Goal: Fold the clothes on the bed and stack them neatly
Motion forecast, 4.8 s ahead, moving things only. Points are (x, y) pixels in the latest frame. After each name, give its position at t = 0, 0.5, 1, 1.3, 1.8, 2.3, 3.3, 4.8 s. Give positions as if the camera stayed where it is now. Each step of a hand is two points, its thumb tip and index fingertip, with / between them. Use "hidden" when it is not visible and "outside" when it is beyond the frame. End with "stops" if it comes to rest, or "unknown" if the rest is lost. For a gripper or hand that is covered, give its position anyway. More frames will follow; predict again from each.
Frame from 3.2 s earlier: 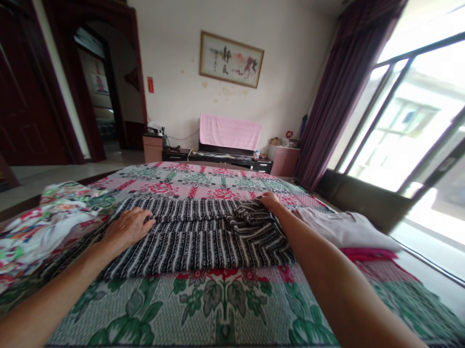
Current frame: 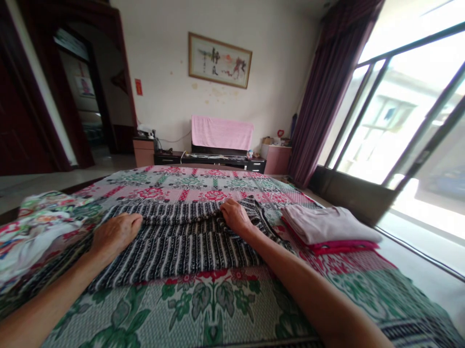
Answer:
left hand: (141, 219)/(139, 224) (150, 218)/(148, 216) (220, 212)/(225, 207) (220, 213)/(225, 213) (228, 213)/(233, 207) (232, 227)/(236, 222) (232, 227)/(237, 224) (249, 235)/(252, 238)
right hand: (224, 209)/(220, 212) (243, 199)/(239, 201) (249, 218)/(246, 218) (253, 219)/(247, 217) (252, 214)/(245, 215) unknown

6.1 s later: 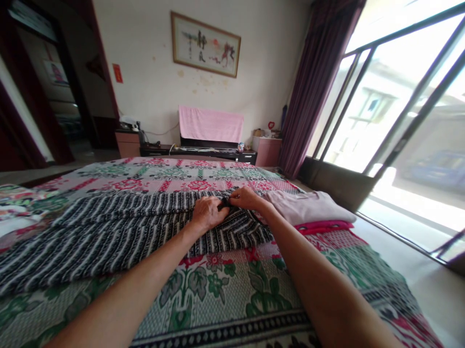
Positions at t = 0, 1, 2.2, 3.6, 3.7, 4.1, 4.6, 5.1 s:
black and white striped sweater: (163, 227) (161, 227) (161, 228) (170, 238) (171, 236) (171, 235) (168, 233) (146, 227)
left hand: (228, 210)/(221, 211) (218, 193)/(216, 203) (215, 190)/(214, 200) (211, 178)/(208, 188) (209, 175)/(206, 185) (208, 173)/(204, 182) (204, 189)/(205, 192) (192, 207)/(196, 206)
right hand: (230, 201)/(234, 207) (231, 204)/(233, 205) (237, 216)/(243, 217) (212, 210)/(209, 209) stops

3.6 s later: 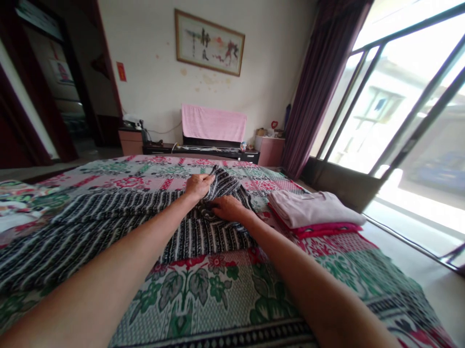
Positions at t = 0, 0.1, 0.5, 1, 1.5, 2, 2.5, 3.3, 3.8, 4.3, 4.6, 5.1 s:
black and white striped sweater: (170, 238) (172, 235) (171, 235) (169, 232) (146, 226) (147, 226) (155, 223) (152, 222) (139, 224) (151, 224) stops
left hand: (213, 177)/(211, 187) (211, 174)/(208, 184) (211, 171)/(206, 180) (206, 188)/(207, 191) (193, 206)/(197, 205) (190, 197)/(197, 195) (212, 214)/(213, 205) (212, 214)/(215, 204) (191, 213)/(200, 206) (196, 206)/(200, 204) (194, 205)/(198, 205) (203, 209)/(201, 215)

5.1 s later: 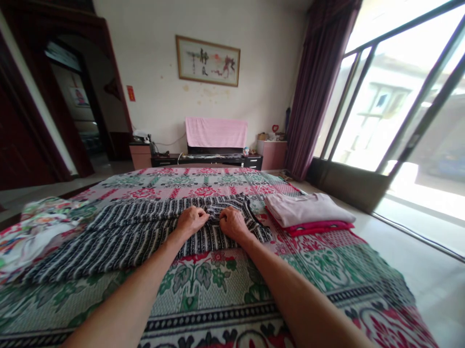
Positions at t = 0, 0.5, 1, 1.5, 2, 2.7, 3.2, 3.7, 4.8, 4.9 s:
left hand: (207, 214)/(205, 219) (208, 214)/(211, 207) (210, 218)/(212, 211) (184, 210)/(183, 210) unknown
right hand: (225, 218)/(220, 219) (224, 218)/(221, 218) (222, 218)/(218, 211) (222, 216)/(218, 213) (222, 216)/(218, 213) (221, 216)/(218, 213) (221, 216)/(219, 213) (221, 216)/(219, 212) (156, 223)/(154, 221) (157, 224)/(154, 223)

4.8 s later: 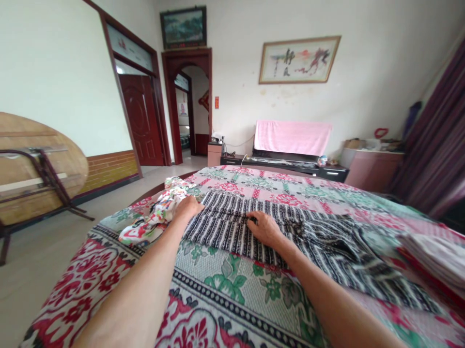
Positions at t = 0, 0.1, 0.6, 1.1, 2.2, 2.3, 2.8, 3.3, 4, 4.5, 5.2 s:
black and white striped sweater: (253, 226) (253, 226) (256, 227) (291, 239) (303, 243) (304, 243) (296, 242) (296, 240) (294, 240) (291, 238) (288, 235)
left hand: (201, 207)/(195, 206) (201, 207)/(195, 206) (207, 199)/(207, 198) (248, 201)/(246, 201) (271, 219)/(266, 217) (272, 215)/(267, 215) (242, 212)/(235, 206) (237, 210)/(235, 205) (249, 220)/(247, 211) (252, 251)/(256, 239) (238, 240)/(252, 242)
right hand: (251, 220)/(246, 217) (251, 221)/(246, 219) (253, 218)/(247, 215) (284, 196)/(276, 191) (286, 219)/(278, 220) (286, 219)/(278, 220) (271, 220)/(266, 221) (274, 222)/(274, 229) (275, 224)/(272, 229) (272, 209)/(268, 211) (265, 203)/(265, 207)

